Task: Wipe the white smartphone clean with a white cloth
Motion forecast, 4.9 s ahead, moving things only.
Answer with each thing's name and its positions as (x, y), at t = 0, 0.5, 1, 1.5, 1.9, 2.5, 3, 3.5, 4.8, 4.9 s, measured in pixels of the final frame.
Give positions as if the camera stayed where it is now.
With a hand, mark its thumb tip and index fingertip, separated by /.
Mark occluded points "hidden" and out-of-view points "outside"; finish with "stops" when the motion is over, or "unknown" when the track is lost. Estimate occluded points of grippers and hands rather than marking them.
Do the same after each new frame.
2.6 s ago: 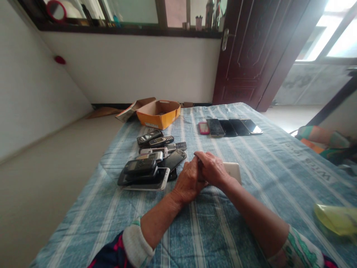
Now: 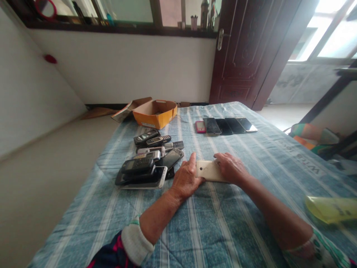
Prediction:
small white cloth: hidden hidden (226, 162) (225, 161) (226, 161) (225, 160) (227, 160) (210, 159) (229, 158) (229, 159)
left hand: (201, 179)/(195, 154) (201, 178)/(201, 156) (201, 177)/(202, 159) (201, 178)/(203, 159) (201, 177)/(204, 160) stops
right hand: (221, 162)/(214, 159) (210, 163)/(205, 162) (230, 162)/(224, 161) (230, 162)/(224, 162) (230, 161)/(224, 159) (228, 161)/(226, 164) (228, 162)/(228, 165) (212, 161)/(212, 164) (229, 159)/(232, 166) (231, 159)/(234, 167)

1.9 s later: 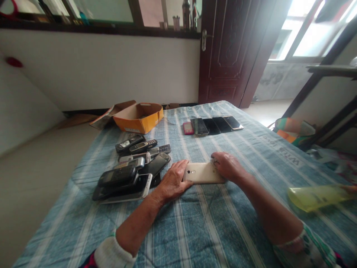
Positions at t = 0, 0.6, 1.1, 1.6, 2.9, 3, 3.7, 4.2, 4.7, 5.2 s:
small white cloth: (215, 162) (213, 162) (215, 161) (199, 162) (216, 160) (217, 160) (230, 171) (226, 166) (231, 174) (231, 176)
right hand: (218, 162)/(213, 160) (216, 162)/(215, 165) (216, 163)/(217, 166) (200, 164)/(200, 167) (217, 161)/(220, 167) (218, 160)/(222, 168) (222, 163)/(229, 168) (222, 158)/(228, 166) (224, 167)/(229, 172) (223, 169)/(228, 175)

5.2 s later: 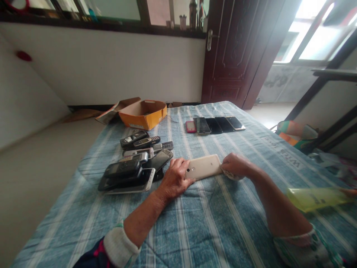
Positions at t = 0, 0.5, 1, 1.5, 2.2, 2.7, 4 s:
small white cloth: (231, 174) (232, 175) (228, 162) (219, 159) (213, 160) (196, 165) (203, 167)
left hand: (193, 180)/(192, 167) (194, 182)/(191, 171) (195, 181)/(191, 170) (196, 176)/(188, 173) (197, 178)/(189, 172) (200, 178)/(189, 171) (196, 178)/(190, 172)
right hand: (223, 167)/(228, 173) (224, 168)/(227, 173) (223, 155)/(225, 163) (215, 154)/(216, 159) (213, 158)/(213, 161) (198, 171)/(193, 171) (208, 177)/(201, 168)

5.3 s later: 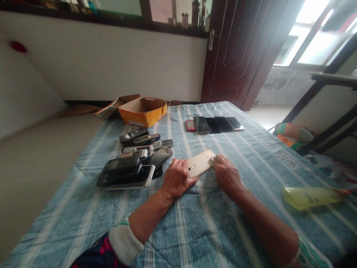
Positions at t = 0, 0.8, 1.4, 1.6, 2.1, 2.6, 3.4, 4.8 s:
small white cloth: (213, 161) (210, 160) (202, 165) (209, 160) (206, 155) (203, 155) (205, 154) (214, 152)
right hand: (216, 166)/(212, 168) (214, 165)/(208, 168) (208, 172)/(199, 169) (213, 169)/(205, 165) (208, 161)/(203, 161) (205, 159)/(201, 159) (205, 161)/(202, 160) (221, 157)/(211, 154)

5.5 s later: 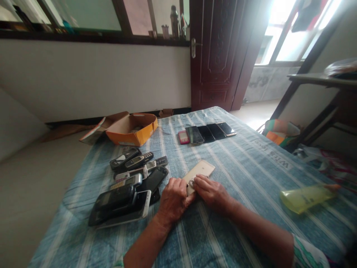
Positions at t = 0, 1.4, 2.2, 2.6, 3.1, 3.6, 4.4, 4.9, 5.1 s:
small white cloth: (194, 182) (201, 169) (198, 170) (203, 166) (197, 172) (204, 169) (197, 178) (198, 176) (200, 177)
left hand: (194, 191)/(186, 191) (196, 187)/(187, 190) (196, 186)/(185, 189) (197, 188)/(185, 189) (198, 190)/(188, 191) (205, 203)/(201, 198) (201, 170)/(204, 161) (200, 167)/(203, 165) (197, 168)/(198, 167)
right hand: (197, 189)/(192, 187) (207, 173)/(197, 170) (205, 175)/(195, 174) (208, 169)/(199, 168) (205, 176)/(194, 174) (209, 172)/(201, 168) (206, 186)/(196, 189) (202, 189)/(195, 190) (203, 185)/(199, 188)

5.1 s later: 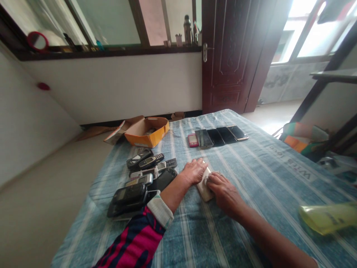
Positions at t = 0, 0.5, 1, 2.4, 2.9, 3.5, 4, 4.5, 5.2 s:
white smartphone: (205, 183) (205, 191) (202, 191) (202, 190) (207, 192) stops
small white cloth: (208, 181) (209, 182) (197, 179) (200, 183) (216, 187) (217, 197) (219, 196) (202, 190) (202, 191)
left hand: (205, 171)/(207, 170) (196, 191)/(199, 179) (199, 198)/(200, 173) (200, 200)/(197, 181) (199, 202)/(196, 183) (199, 201)/(197, 183) (196, 202)/(198, 183) (188, 194)/(197, 182) (191, 182)/(197, 180)
right hand: (211, 189)/(206, 192) (212, 190)/(210, 194) (196, 190)/(197, 188) (202, 190)/(202, 188) (217, 200)/(211, 194) (215, 216)/(205, 209) (218, 216)/(209, 210) (199, 207)/(192, 199) (201, 207)/(192, 201)

